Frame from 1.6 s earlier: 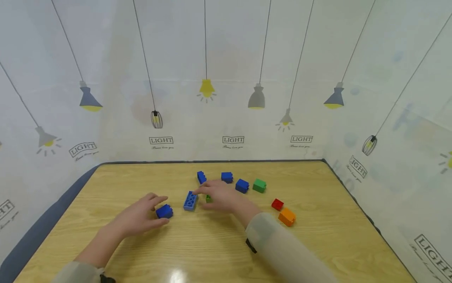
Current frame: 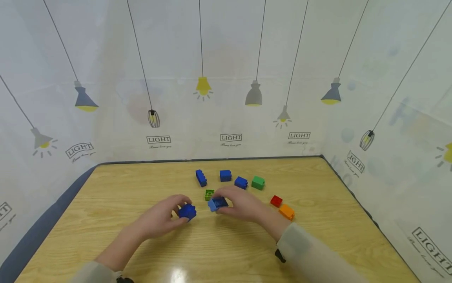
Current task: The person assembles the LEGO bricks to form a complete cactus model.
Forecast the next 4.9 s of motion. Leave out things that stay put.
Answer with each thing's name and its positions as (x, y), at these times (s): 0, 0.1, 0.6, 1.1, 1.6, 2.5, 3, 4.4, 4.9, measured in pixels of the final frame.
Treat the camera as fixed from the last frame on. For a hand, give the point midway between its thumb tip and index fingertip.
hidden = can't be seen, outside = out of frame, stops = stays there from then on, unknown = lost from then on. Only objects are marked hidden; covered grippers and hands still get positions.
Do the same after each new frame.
dark blue square brick: (187, 211) (191, 213) (199, 217) (211, 221) (216, 222) (220, 226) stops
light blue long brick: (218, 204) (221, 204) (235, 208) (241, 209) (241, 210) (226, 216) stops
left hand: (193, 208) (195, 209) (203, 212) (212, 217) (217, 218) (219, 218) (219, 219) (218, 214) (218, 214)
right hand: (215, 202) (220, 203) (231, 204) (239, 205) (237, 208) (224, 212) stops

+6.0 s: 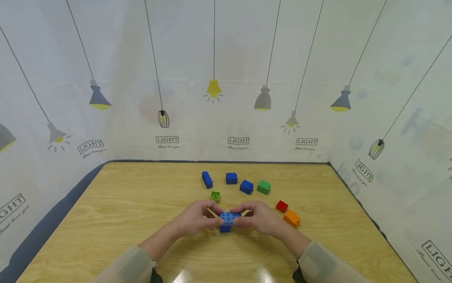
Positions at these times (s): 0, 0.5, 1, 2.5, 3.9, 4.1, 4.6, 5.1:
lime green square brick: (215, 197) (215, 197) (215, 197) (216, 196) (215, 195) (215, 198) (219, 207) (225, 213)
left hand: (224, 215) (220, 207) (215, 195) (221, 193) (219, 193) (219, 196) (224, 204) (229, 209)

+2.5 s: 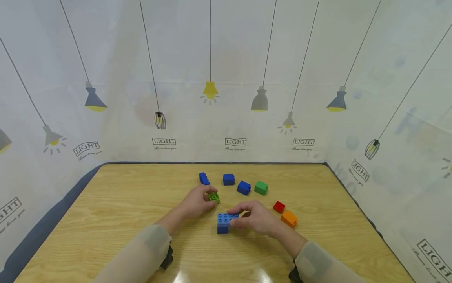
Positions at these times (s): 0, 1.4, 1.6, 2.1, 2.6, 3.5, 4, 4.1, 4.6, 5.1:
lime green square brick: (213, 197) (212, 197) (212, 200) (216, 209) (222, 214) stops
left hand: (219, 194) (216, 195) (216, 198) (221, 206) (226, 210) stops

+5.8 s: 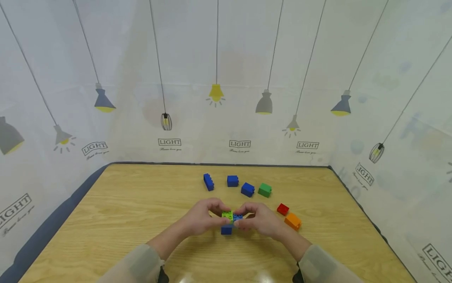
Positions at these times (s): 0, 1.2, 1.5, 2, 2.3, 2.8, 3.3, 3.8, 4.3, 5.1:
dark blue long brick: (209, 182) (209, 182) (209, 182) (209, 182) (210, 181) (207, 183) (201, 185) (198, 187) (207, 191) (218, 202)
left hand: (231, 212) (231, 212) (228, 206) (216, 189) (212, 181) (215, 182) (205, 187) (205, 183) (213, 186) (225, 198)

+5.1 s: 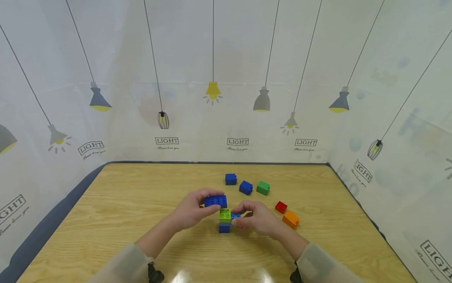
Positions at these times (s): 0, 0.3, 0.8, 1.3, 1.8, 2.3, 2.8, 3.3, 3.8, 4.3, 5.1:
dark blue long brick: (215, 201) (218, 208) stops
left hand: (223, 197) (226, 203) (229, 205) (229, 207) (229, 207) (229, 206) (229, 206) (229, 205) (219, 188) (223, 179) (232, 175)

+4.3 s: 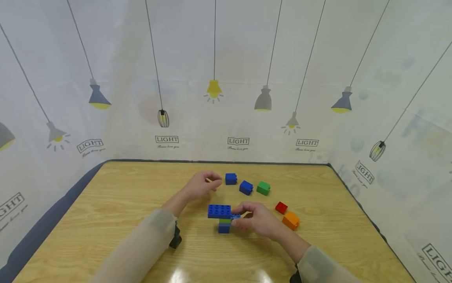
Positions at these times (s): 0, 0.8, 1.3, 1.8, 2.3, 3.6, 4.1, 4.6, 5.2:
dark blue square brick: (231, 178) (231, 178) (225, 181) (213, 181) (207, 181) (206, 196) (207, 200) stops
left hand: (223, 178) (233, 175) (228, 176) (216, 177) (210, 178) (211, 191) (212, 196) stops

